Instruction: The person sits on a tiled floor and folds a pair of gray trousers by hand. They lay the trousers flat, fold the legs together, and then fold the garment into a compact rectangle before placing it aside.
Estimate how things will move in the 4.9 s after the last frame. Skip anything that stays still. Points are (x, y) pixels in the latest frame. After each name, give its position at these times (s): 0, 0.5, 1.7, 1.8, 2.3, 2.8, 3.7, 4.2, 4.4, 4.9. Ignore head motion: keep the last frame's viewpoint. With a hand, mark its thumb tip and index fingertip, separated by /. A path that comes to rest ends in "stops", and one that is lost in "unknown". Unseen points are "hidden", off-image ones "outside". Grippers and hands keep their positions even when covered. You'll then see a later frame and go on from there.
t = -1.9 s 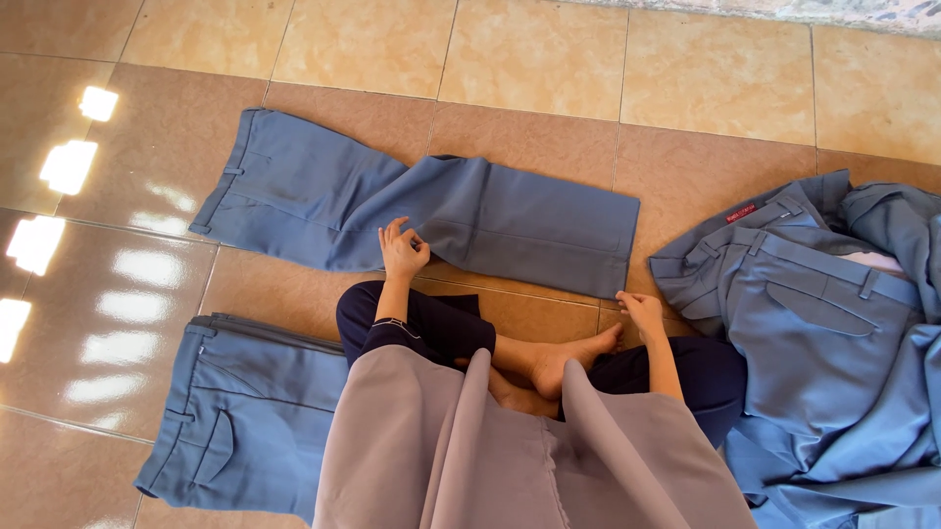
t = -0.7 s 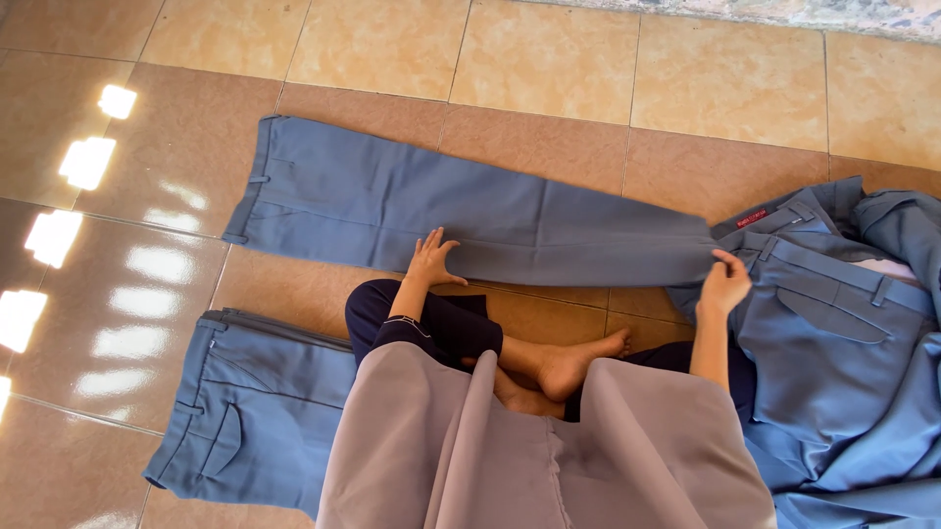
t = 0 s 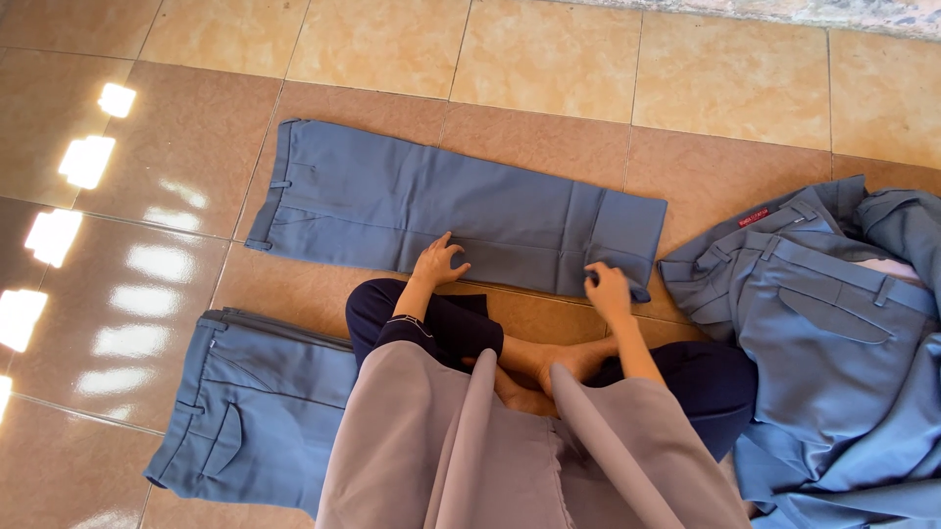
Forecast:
blue-gray trousers: (456, 210) (448, 212) (415, 205) (415, 205) (449, 205) (597, 238) (544, 227) (527, 224) (516, 221) (503, 219)
left hand: (470, 266)/(463, 250) (548, 248)/(540, 259) (412, 231)/(396, 226) (424, 237)/(407, 231) (456, 245)/(438, 223) (467, 249)/(443, 221) (530, 238)/(525, 240) (506, 231)/(499, 229) (453, 223)/(448, 221) (504, 285)/(479, 240)
right hand: (589, 280)/(587, 270) (552, 276)/(548, 269) (535, 282)/(545, 267) (535, 282)/(547, 269) (598, 254)/(601, 256) (761, 258)/(780, 238) (565, 258)/(564, 259) (545, 278)/(563, 250) (557, 272)/(574, 250) (578, 294)/(551, 256)

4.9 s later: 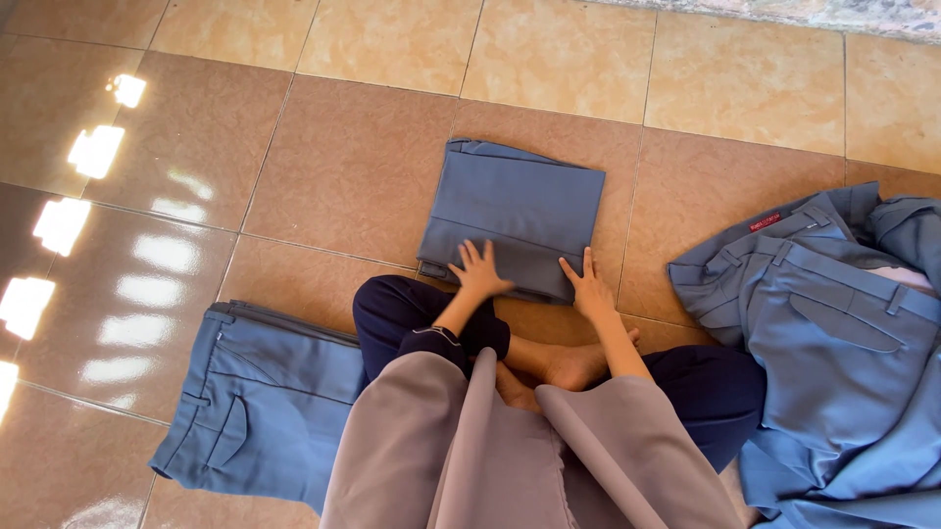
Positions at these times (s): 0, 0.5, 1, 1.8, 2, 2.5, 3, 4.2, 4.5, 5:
blue-gray trousers: (513, 220) (540, 211) (542, 234) (551, 214) (550, 215) (549, 217) (549, 217) (559, 217) (603, 203) (572, 218)
left hand: (512, 287)/(488, 241) (493, 250)/(495, 219) (524, 325)/(507, 265) (505, 250)/(471, 235) (493, 247)/(475, 243) (484, 251)/(469, 245) (484, 246)/(469, 241) (535, 299)/(534, 253) (584, 289)/(587, 251) (589, 284)/(593, 295)
right hand: (586, 298)/(560, 259) (539, 282)/(553, 290) (585, 286)/(604, 270) (580, 282)/(593, 280) (585, 273)/(590, 271) (571, 282)/(585, 276) (581, 278)/(591, 276) (604, 268)/(616, 247) (610, 237)/(617, 214) (505, 273)/(513, 256)

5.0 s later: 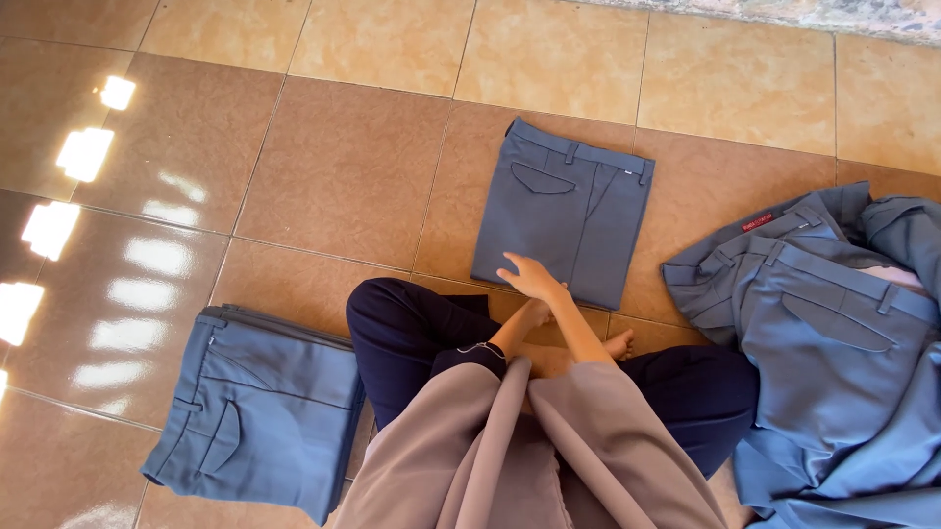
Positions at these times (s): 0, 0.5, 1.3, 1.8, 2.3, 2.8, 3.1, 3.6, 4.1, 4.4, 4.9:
blue-gray trousers: (562, 215) (563, 211) (557, 225) (555, 225) (555, 224) (556, 227) (556, 224) (558, 225) (561, 224) (559, 233) (557, 235)
left hand: (579, 280)/(584, 291) (495, 238)/(483, 231) (491, 259)/(475, 243) (481, 235)/(482, 239) (480, 240)/(477, 242) (478, 243)/(476, 246) (479, 278)/(475, 269) (479, 266)/(472, 261) (495, 242)/(489, 244) (502, 229)/(485, 239) (492, 222)/(484, 231)
right hand: (496, 270)/(504, 253) (596, 264)/(617, 256) (600, 280)/(625, 270) (615, 275)/(629, 268) (623, 268)/(621, 271) (626, 273)/(625, 279) (610, 299)/(625, 295) (614, 294)/(625, 287) (598, 258)/(615, 259) (594, 254)/(615, 264) (599, 236)/(609, 247)

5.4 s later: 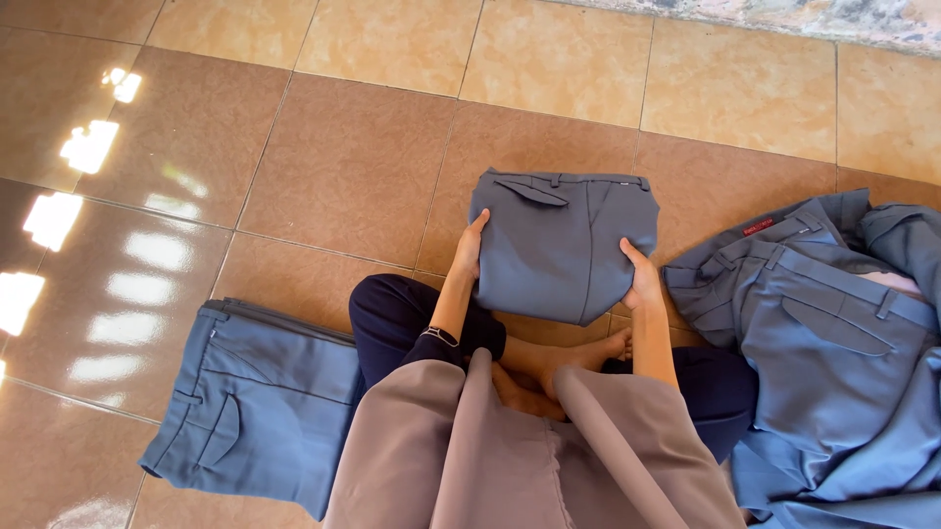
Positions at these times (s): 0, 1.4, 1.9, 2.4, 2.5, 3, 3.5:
blue-gray trousers: (562, 244) (285, 322) (189, 418) (250, 405) (252, 403) (249, 419) (257, 413)
left hand: (492, 206)/(486, 216) (170, 391)/(199, 380) (122, 510)/(157, 504) (272, 464)/(250, 479) (282, 470)/(254, 481) (265, 468)/(205, 485) (280, 432)/(236, 451)
right hand: (619, 233)/(625, 235) (332, 277)/(330, 263) (220, 353)/(223, 336) (313, 360)/(307, 328) (313, 361)/(305, 328) (300, 366)/(278, 333) (288, 404)/(268, 377)

